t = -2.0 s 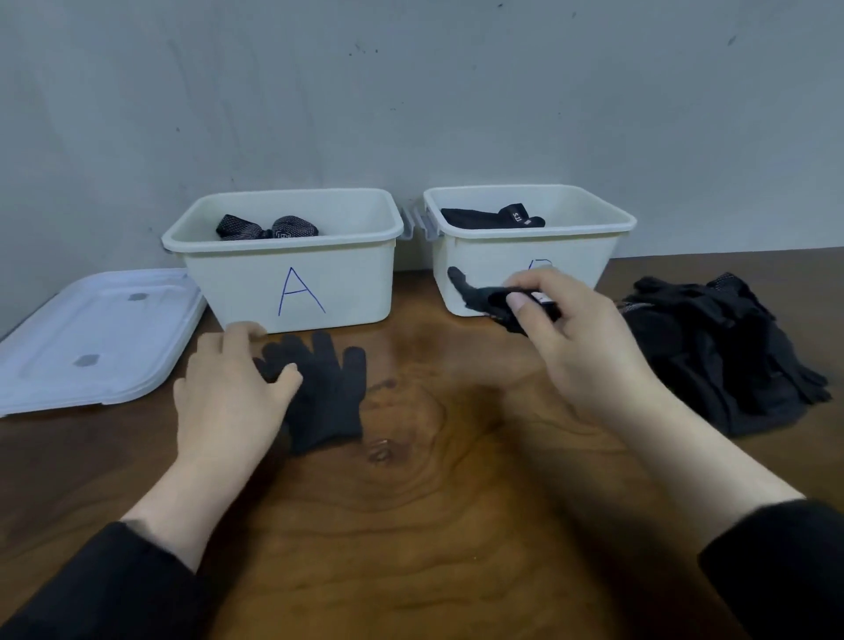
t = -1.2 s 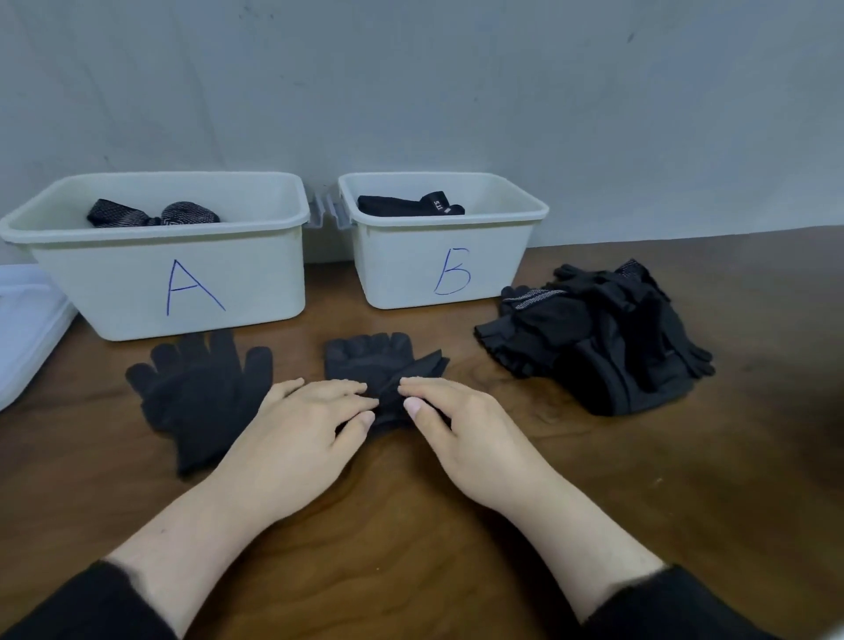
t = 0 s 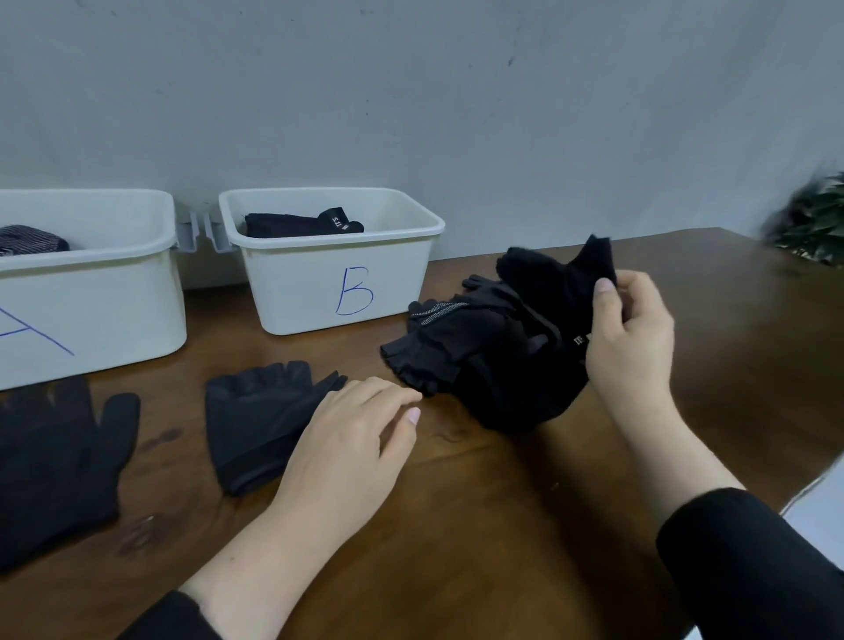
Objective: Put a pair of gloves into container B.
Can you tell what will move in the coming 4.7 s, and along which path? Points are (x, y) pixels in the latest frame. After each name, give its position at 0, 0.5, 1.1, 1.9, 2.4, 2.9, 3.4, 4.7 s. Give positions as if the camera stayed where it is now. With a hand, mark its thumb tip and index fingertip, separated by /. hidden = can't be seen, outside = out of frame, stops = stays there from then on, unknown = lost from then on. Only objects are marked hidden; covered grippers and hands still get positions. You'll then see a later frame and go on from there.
black fingerless glove: (264, 422) (264, 422) (264, 422) (264, 422) (264, 422) (264, 422) (264, 422) (231, 404)
black fingerless glove with 5.11 label: (567, 290) (446, 297) (349, 399) (249, 395) (256, 392) (239, 394) (269, 411) (277, 394)
black fingerless glove: hidden (454, 420) (413, 481) (441, 353) (454, 333) stops
left hand: (409, 407)/(420, 395) (303, 351)/(261, 289) (345, 403)/(336, 340) (199, 326)/(216, 322) (219, 324)/(237, 326) (238, 296)/(220, 252) (285, 463)/(287, 416) (261, 439)/(281, 423)
right hand: (606, 281)/(590, 286) (492, 261)/(474, 281) (366, 364)/(361, 382) (463, 330)/(441, 320) (260, 418)/(285, 385) (294, 380)/(291, 357) (317, 404)/(305, 402) (328, 392)/(335, 370)

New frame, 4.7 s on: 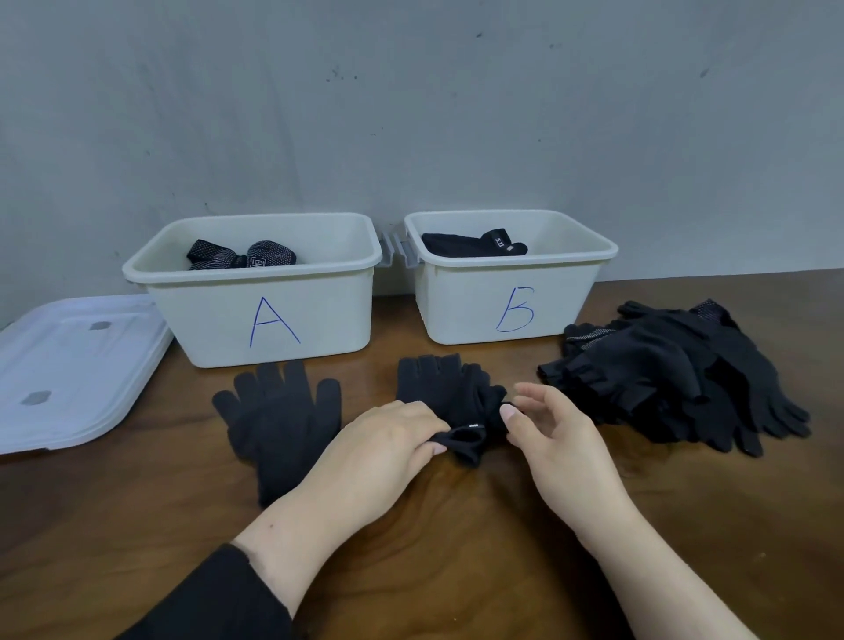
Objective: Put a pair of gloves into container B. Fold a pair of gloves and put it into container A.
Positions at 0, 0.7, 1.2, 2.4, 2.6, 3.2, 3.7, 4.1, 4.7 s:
black fingerless glove: (442, 402) (441, 400) (457, 382) (550, 191) (486, 194) (469, 241) stops
black fingerless glove with 5.11 label: (455, 399) (455, 394) (465, 369) (547, 170) (485, 177) (468, 234) stops
left hand: (445, 437)/(458, 426) (480, 465)/(460, 391) (421, 393)/(437, 366) (426, 265)/(431, 247) (425, 263)/(430, 259) (421, 261)/(428, 259) (495, 328)/(507, 313) (513, 398)/(522, 376) (530, 401)/(531, 374)
right hand: (506, 404)/(510, 384) (515, 376)/(508, 367) (513, 379)/(495, 400) (569, 149)/(562, 146) (507, 168)/(501, 171) (468, 174)/(461, 192) (525, 409)/(512, 409) (603, 391)/(591, 388) (669, 350)/(689, 329)

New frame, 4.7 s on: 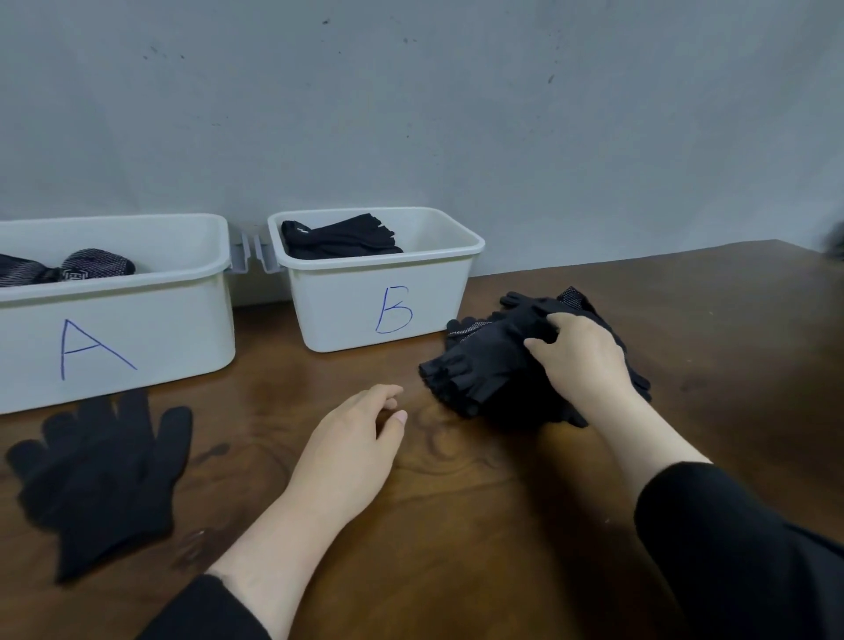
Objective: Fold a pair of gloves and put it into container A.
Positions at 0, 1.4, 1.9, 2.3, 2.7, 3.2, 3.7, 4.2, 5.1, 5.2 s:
black fingerless glove: (501, 350) (322, 407) (326, 412) (318, 425) stops
black knit glove with white dots: hidden hidden hidden hidden hidden hidden (564, 305) (604, 262) (262, 450) (266, 458)
left hand: (399, 405)/(401, 376) (303, 430)/(315, 398) (323, 442)/(335, 422) (422, 430)/(429, 415) (468, 411)/(474, 392) (479, 378)/(484, 360) (507, 372)/(501, 342) (505, 359)/(502, 331) (138, 418)/(160, 414) (93, 438)/(110, 439)
right hand: (530, 338)/(548, 316) (345, 447)/(335, 425) (378, 416)/(366, 425) (494, 393)/(489, 397) (547, 365)/(540, 357) (513, 310)/(504, 301) (557, 325)/(563, 317) (637, 228)/(619, 245) (290, 388)/(272, 392) (289, 402)/(271, 394)

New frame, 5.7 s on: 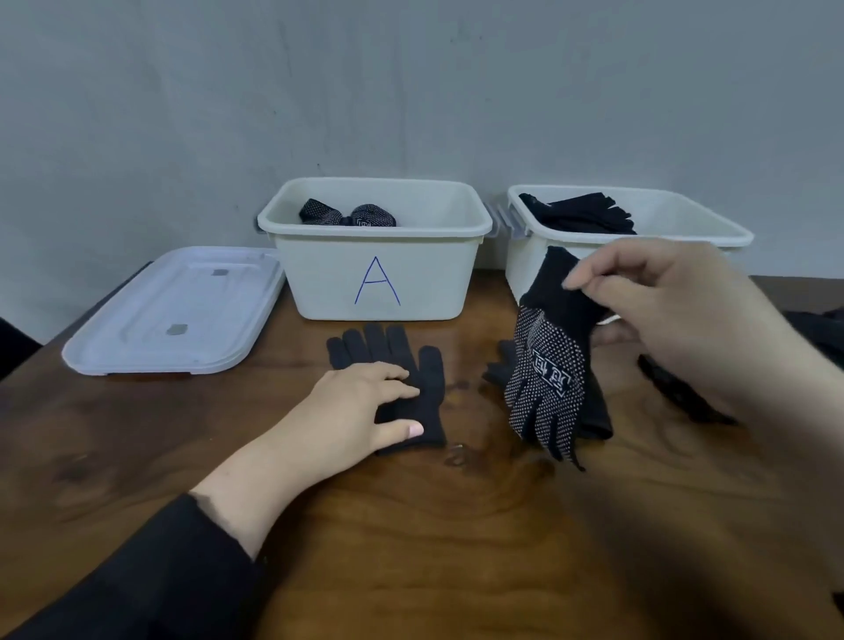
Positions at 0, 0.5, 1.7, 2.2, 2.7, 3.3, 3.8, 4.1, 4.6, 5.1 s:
black knit glove with white dots: (396, 383) (384, 407) (375, 395) (378, 397) (380, 394) (382, 385) (379, 384) (377, 379) (384, 389) (398, 381)
black knit glove with white dots: (554, 356) (446, 306) (384, 380) (385, 388) (385, 387) (383, 379) (381, 379) (379, 374) (387, 392) (398, 380)
left hand: (424, 421)/(425, 378) (347, 357)/(356, 361) (348, 403)/(350, 360) (335, 393)/(353, 370) (383, 457)/(396, 417) (373, 401)/(360, 405) (362, 408)/(381, 401) (373, 419)/(385, 373) (368, 393)/(376, 358) (367, 386)/(386, 371)
right hand: (590, 280)/(566, 283) (470, 210)/(479, 218) (398, 422)/(395, 428) (398, 461)/(389, 433) (409, 439)/(406, 436) (408, 401)/(406, 369) (399, 425)/(392, 403) (407, 413)/(392, 393) (410, 382)/(403, 370) (403, 358)/(398, 349)

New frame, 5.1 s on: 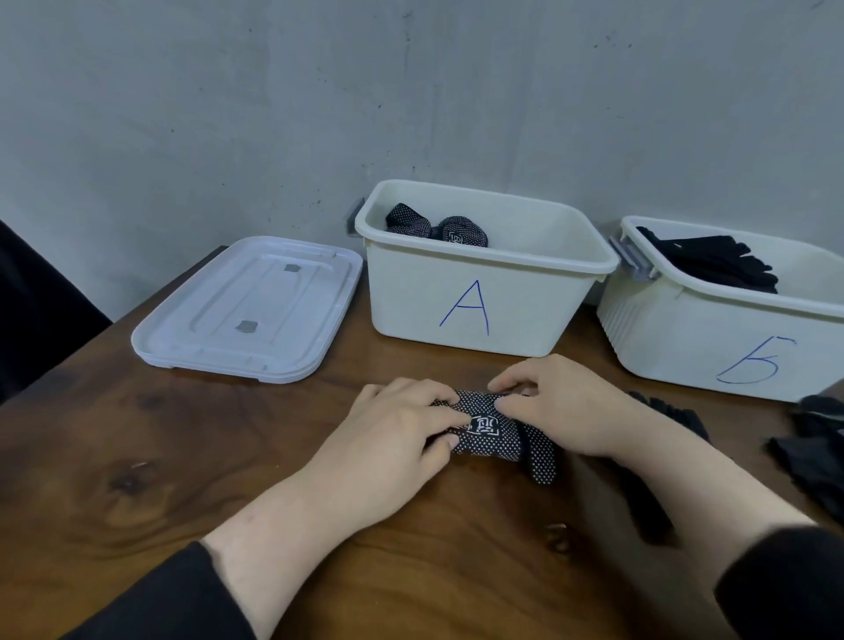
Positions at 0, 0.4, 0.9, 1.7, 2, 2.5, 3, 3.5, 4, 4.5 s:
black fingerless glove: (666, 429) (666, 429) (666, 429) (666, 429) (666, 429) (666, 429) (692, 466) (689, 452) (717, 463) (717, 463)
black knit glove with white dots: (488, 429) (484, 432) (493, 398) (540, 182) (426, 208) (417, 220) stops
black knit glove with white dots: (485, 426) (482, 429) (490, 394) (539, 178) (425, 204) (414, 217) stops
left hand: (458, 433)/(475, 415) (431, 390)/(444, 377) (466, 347)/(482, 351) (377, 208)/(372, 216) (385, 226)/(375, 214) (409, 223)/(390, 220) (613, 429)/(613, 395) (684, 495)/(647, 453) (804, 519)/(782, 498) outside
right hand: (493, 401)/(485, 388) (474, 420)/(469, 413) (493, 384)/(495, 359) (546, 162)/(534, 169) (434, 185)/(438, 198) (437, 157)/(432, 171) (739, 425)/(713, 422) (695, 518)/(667, 462) outside/(835, 519) outside

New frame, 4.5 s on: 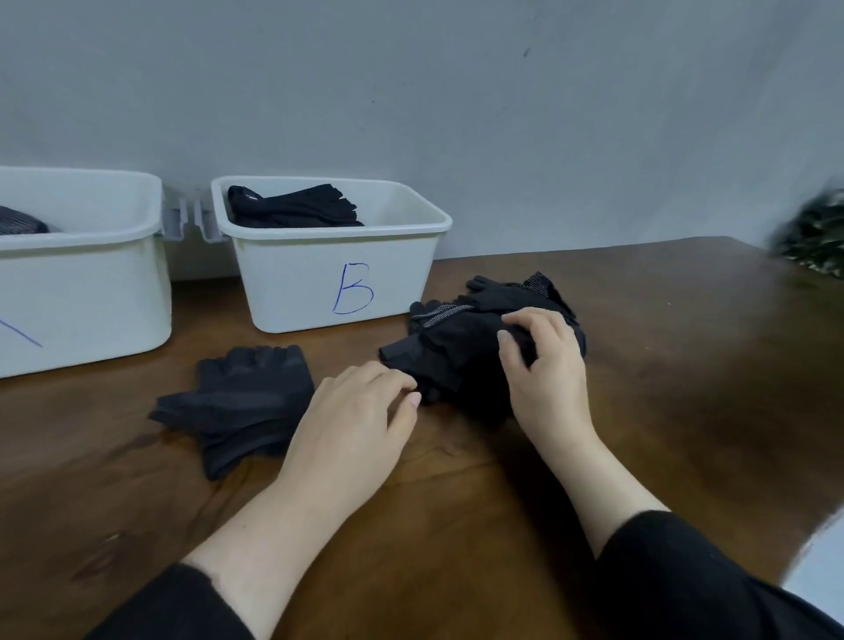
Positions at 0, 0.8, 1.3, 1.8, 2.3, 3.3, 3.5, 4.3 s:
black fingerless glove: (248, 406) (248, 406) (178, 393) (1, 433) (59, 448) stops
black knit glove with white dots: (542, 288) (522, 256) (441, 314) (273, 339) (285, 411) stops
black knit glove with white dots: hidden hidden hidden hidden hidden (471, 355) (460, 328) (348, 297)
left hand: (413, 387)/(418, 378) (420, 373)/(422, 367) (316, 408)/(320, 378) (155, 412)/(173, 391) (258, 465)/(280, 454) (339, 403)/(347, 414) (341, 406)/(349, 415) (190, 369)/(217, 342)
right hand: (507, 336)/(505, 323) (536, 212)/(527, 236) (456, 229)/(453, 240) (314, 325)/(297, 335) (313, 454)/(303, 456) (456, 353)/(454, 355) (482, 277)/(473, 278) (383, 222)/(360, 201)

